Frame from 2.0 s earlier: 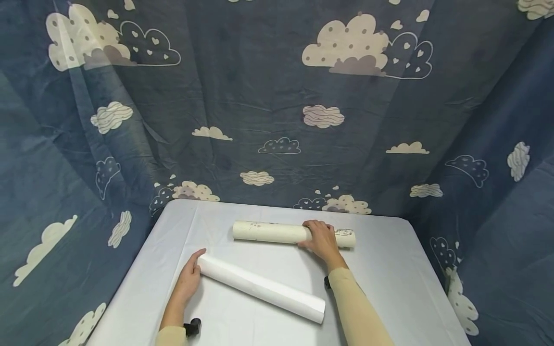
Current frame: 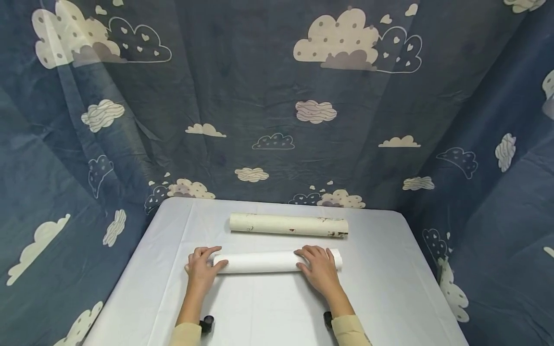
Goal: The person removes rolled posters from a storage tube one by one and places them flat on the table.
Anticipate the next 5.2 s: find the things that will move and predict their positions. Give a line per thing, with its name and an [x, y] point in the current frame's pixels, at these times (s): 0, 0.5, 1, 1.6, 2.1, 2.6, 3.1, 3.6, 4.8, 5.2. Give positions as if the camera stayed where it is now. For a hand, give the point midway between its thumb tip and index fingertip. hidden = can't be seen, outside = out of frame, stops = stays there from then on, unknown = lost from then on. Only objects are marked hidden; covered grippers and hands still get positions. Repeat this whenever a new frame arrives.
white-backed racing poster: [275, 262] [277, 262] [277, 262] [276, 271] [276, 276] [277, 277] [279, 277] stops
left hand: [235, 253] [262, 257] [263, 259] [268, 277] [281, 288] [294, 292] [297, 290] [297, 289] [296, 290] [291, 286]
right hand: [304, 257] [304, 256] [306, 253] [304, 252] [297, 249] [294, 249] [297, 259] [299, 268] [304, 266] [306, 267]

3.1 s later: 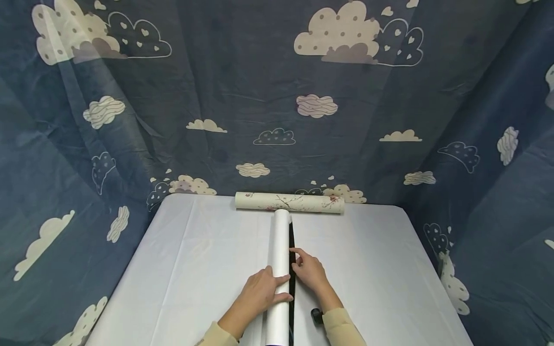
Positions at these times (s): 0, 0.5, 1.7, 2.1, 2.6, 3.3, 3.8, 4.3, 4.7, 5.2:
left hand: [299, 285] [299, 284] [297, 284] [293, 281] [296, 279] [291, 281] [287, 280] stops
right hand: [299, 255] [301, 263] [306, 262] [308, 262] [311, 262] [315, 262] stops

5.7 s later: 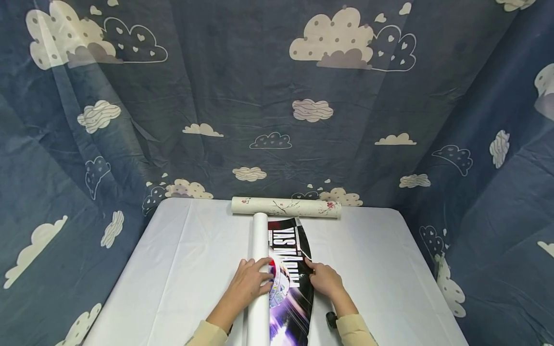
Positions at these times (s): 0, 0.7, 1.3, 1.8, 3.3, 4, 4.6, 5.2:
left hand: [281, 277] [280, 280] [276, 275] [278, 276] [274, 276] [270, 274] stops
right hand: [317, 266] [317, 265] [320, 265] [322, 265] [332, 265] stops

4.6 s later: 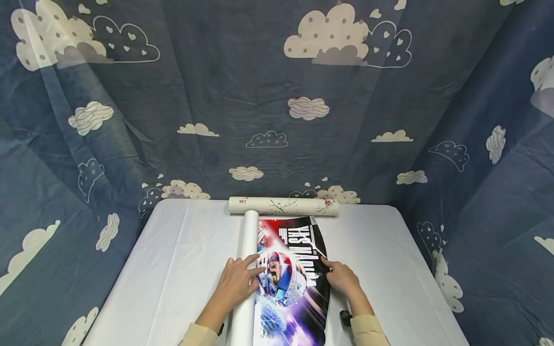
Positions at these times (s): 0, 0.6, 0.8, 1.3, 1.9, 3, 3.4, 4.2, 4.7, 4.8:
left hand: [269, 272] [268, 274] [265, 273] [263, 274] [259, 270] [256, 268] [253, 268] [248, 269] stops
right hand: [333, 264] [334, 264] [334, 264] [335, 263] [336, 263] [341, 264] [342, 264] [344, 264] stops

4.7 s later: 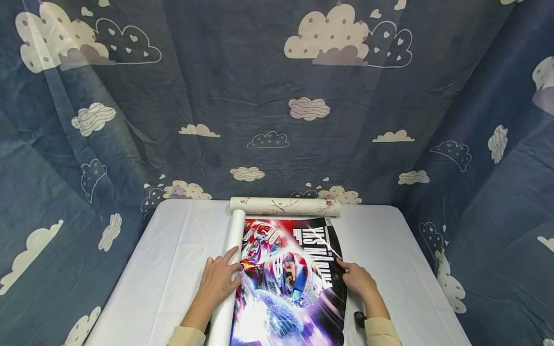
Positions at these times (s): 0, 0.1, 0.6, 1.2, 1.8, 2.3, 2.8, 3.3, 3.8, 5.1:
left hand: [250, 270] [249, 271] [248, 270] [245, 268] [244, 270] [245, 274] [241, 272] [239, 272] [236, 270] [231, 272]
right hand: [349, 266] [349, 266] [352, 266] [354, 267] [356, 267] [357, 268] stops

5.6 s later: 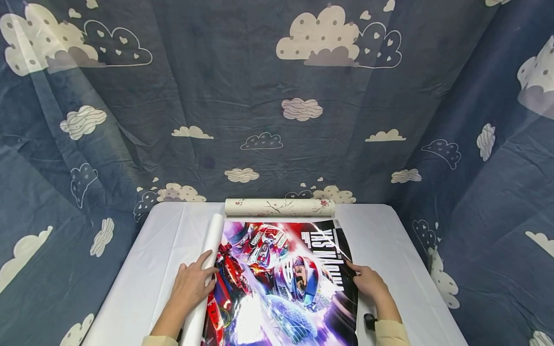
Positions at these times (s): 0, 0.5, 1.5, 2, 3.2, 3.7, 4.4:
white-backed racing poster: [274, 281] [274, 280] [269, 279] [270, 278] [270, 265] [267, 266] [271, 275]
left hand: [226, 274] [221, 276] [195, 264] [193, 267] [178, 249] [171, 247] [190, 259]
right hand: [358, 268] [360, 269] [365, 269] [366, 269] [377, 254] [382, 253] [368, 260]

